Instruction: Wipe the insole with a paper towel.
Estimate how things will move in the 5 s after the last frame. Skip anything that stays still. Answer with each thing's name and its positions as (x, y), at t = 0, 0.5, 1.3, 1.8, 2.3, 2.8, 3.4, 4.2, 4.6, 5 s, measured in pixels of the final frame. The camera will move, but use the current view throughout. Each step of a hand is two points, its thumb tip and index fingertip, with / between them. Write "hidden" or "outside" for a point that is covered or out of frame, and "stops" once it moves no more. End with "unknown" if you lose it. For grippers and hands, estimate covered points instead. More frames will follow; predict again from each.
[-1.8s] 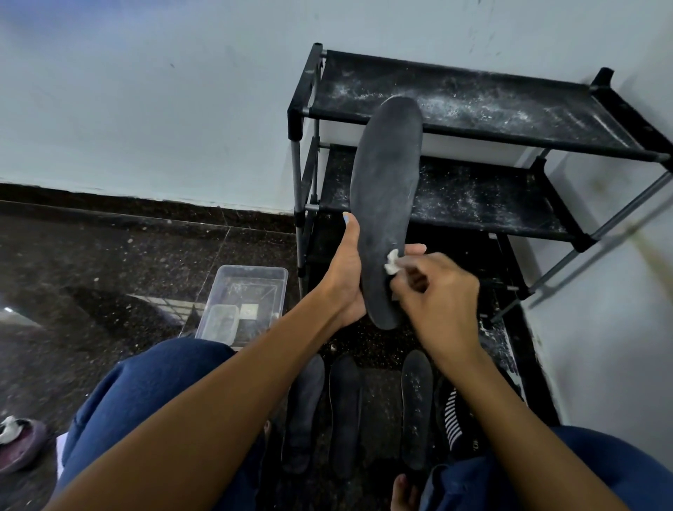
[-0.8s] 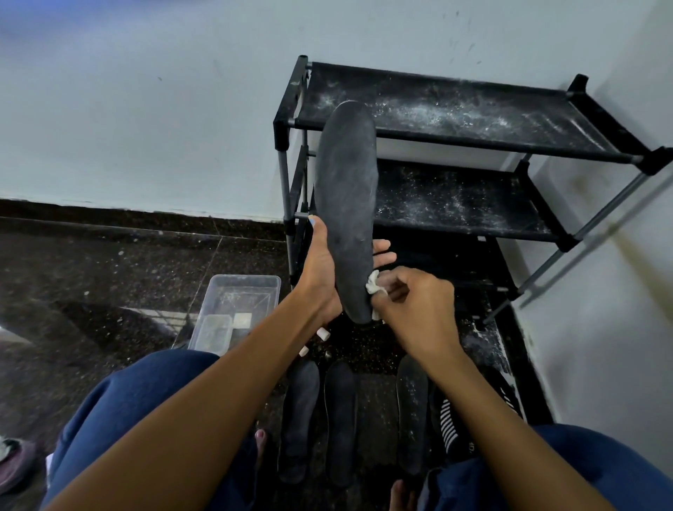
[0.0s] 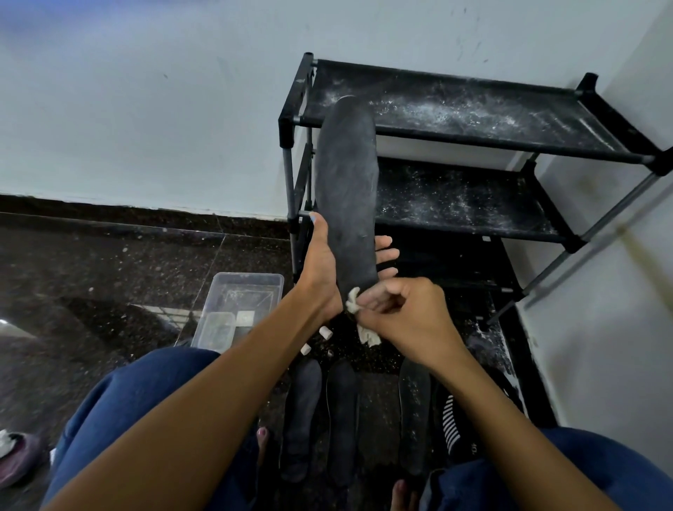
dark gray insole: (349, 208) (347, 206) (344, 211) (341, 210) (336, 206) (340, 210) (343, 211) (353, 218) (347, 249) (387, 277)
crumpled white paper towel: (357, 308) (371, 299) (365, 309) (363, 310) (393, 282) (371, 300) (366, 304) (375, 301) (390, 292) (388, 261)
left hand: (320, 211)/(389, 242) (317, 209)/(382, 233) (317, 213)/(384, 241) (313, 212)/(383, 243) (307, 210)/(368, 229) (311, 215)/(378, 241) (312, 215)/(375, 240) (324, 219)/(381, 237) (308, 208)/(366, 223) (362, 234)/(413, 260)
right hand: (358, 316)/(357, 306) (371, 306)/(368, 299) (362, 311)/(363, 301) (357, 313)/(359, 304) (393, 283)/(392, 277) (369, 300)/(369, 293) (363, 307)/(364, 301) (371, 303)/(368, 292) (386, 292)/(385, 282) (392, 262)/(391, 245)

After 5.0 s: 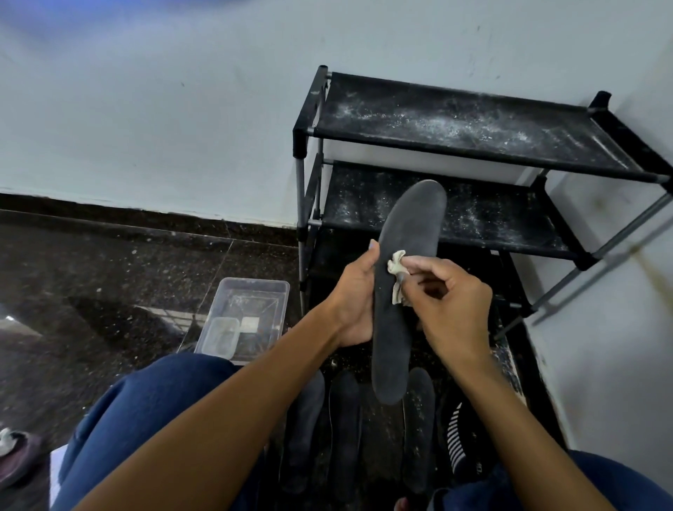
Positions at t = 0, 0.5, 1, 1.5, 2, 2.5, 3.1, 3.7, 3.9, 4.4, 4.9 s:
dark gray insole: (396, 290) (395, 288) (397, 296) (391, 309) (395, 310) (390, 312) (391, 309) (393, 310) (393, 317) (395, 332) (394, 340)
crumpled white paper towel: (399, 274) (396, 286) (396, 276) (388, 279) (408, 265) (389, 288) (423, 261) (451, 260) (418, 272) (432, 258) (464, 248)
left hand: (372, 246)/(424, 273) (369, 245)/(415, 267) (377, 250)/(423, 273) (376, 251)/(425, 279) (380, 254)/(426, 280) (374, 256)/(420, 285) (375, 252)/(424, 281) (375, 253)/(425, 287) (383, 257)/(428, 292) (398, 268)/(440, 312) (407, 275)/(444, 326)
right hand: (403, 275)/(402, 258) (401, 288)/(395, 270) (397, 288)/(395, 270) (397, 289)/(392, 276) (415, 277)/(411, 264) (396, 299)/(390, 288) (431, 275)/(425, 261) (460, 271)/(453, 264) (428, 280)/(420, 270) (437, 267)/(431, 257) (464, 257)/(463, 242)

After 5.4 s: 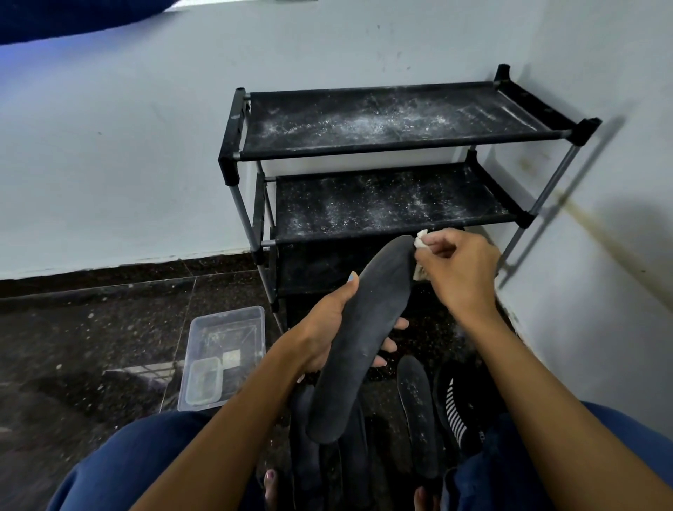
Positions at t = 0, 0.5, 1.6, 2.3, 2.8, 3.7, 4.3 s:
dark gray insole: (361, 337) (357, 336) (365, 339) (347, 323) (340, 316) (327, 285) (322, 273)
crumpled white paper towel: (422, 244) (355, 279) (412, 244) (332, 312) (323, 341) (328, 345) (343, 323)
left hand: (358, 274)/(403, 313) (338, 265)/(390, 288) (331, 263)/(397, 277) (317, 254)/(371, 284) (305, 258)/(361, 283) (289, 250)/(356, 261) (282, 244)/(350, 250)
right hand: (421, 246)/(420, 235) (363, 282)/(354, 272) (419, 250)/(414, 242) (342, 320)/(331, 305) (327, 345)/(320, 338) (337, 349)/(331, 346) (346, 329)/(344, 329)

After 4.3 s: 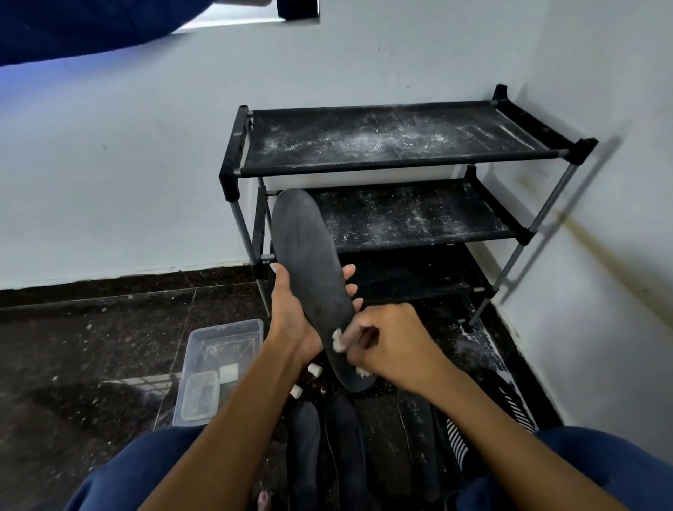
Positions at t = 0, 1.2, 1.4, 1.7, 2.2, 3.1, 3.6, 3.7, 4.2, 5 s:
dark gray insole: (320, 290) (322, 290) (331, 296) (327, 293) (332, 291) (383, 420) (383, 439) (380, 436) (382, 433) (389, 437)
crumpled white paper towel: (340, 341) (353, 317) (330, 336) (337, 338) (396, 422) (397, 439) (394, 469) (390, 466) (407, 471) (423, 450)
dark gray insole with white specks: (421, 434) (421, 434) (421, 434) (421, 434) (421, 434) (421, 434) (421, 434) (421, 434) (421, 434) (403, 352)
left hand: (280, 261)/(348, 267) (281, 262)/(352, 267) (295, 267)/(365, 279) (289, 265)/(350, 273) (289, 264)/(348, 270) (362, 392)/(370, 411) (367, 408)/(374, 444) (365, 409)/(378, 439) (364, 408)/(370, 441) (414, 494)/(404, 470)
right hand: (343, 347)/(341, 347) (359, 325)/(354, 318) (342, 346)/(334, 340) (346, 349)/(339, 341) (389, 417)/(378, 410) (389, 428)/(394, 424) (386, 450)/(385, 448) (380, 451)/(380, 447) (404, 450)/(406, 452) (416, 446)/(422, 436)

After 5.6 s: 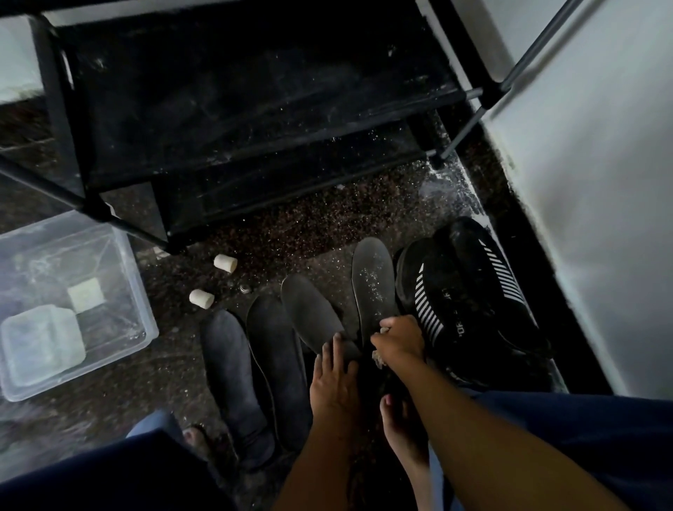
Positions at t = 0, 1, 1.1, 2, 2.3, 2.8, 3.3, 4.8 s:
crumpled white paper towel: (379, 353) (383, 332) (383, 331) (390, 325) (391, 331) (412, 240) hidden hidden
dark gray insole with white specks: (376, 306) (372, 306) (372, 306) (379, 328) (376, 328) (360, 244) hidden hidden
left hand: (360, 376)/(354, 352) (371, 417)/(361, 386) (375, 404)/(365, 377) (351, 325)/(360, 336) (325, 324)/(327, 333) (294, 164)/(315, 231) unknown
right hand: (375, 335)/(379, 321) (381, 322)/(391, 299) (382, 320)/(393, 299) (384, 321)/(396, 323) (387, 329)/(390, 324) (401, 224)/(412, 220) unknown

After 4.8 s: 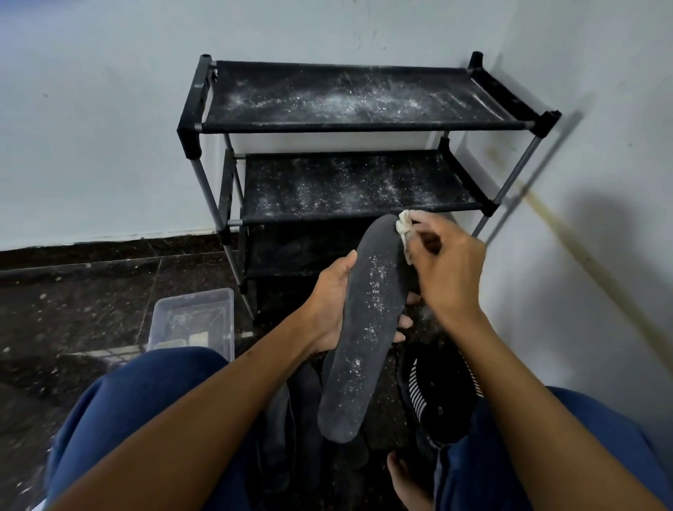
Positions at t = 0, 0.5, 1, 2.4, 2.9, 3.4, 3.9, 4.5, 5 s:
crumpled white paper towel: (405, 231) (382, 239) (371, 251) (358, 265) (358, 259) (339, 280) (363, 262) (336, 273) (361, 254)
dark gray insole with white specks: (367, 325) (366, 324) (361, 320) (355, 310) (352, 308) (348, 308) (347, 302) (346, 298) (350, 292)
left hand: (361, 253)/(407, 284) (356, 255)/(400, 281) (346, 252)/(390, 273) (331, 250)/(373, 264) (326, 249)/(370, 262) (322, 249)/(364, 262) (321, 246)/(362, 259) (314, 237)/(373, 266) (315, 239)/(373, 261)
right hand: (411, 228)/(411, 211) (389, 245)/(387, 231) (379, 250)/(376, 240) (362, 271)/(359, 266) (367, 268)/(358, 261) (345, 288)/(339, 284) (365, 266)/(364, 268) (345, 284)/(338, 278) (369, 264)/(364, 257)

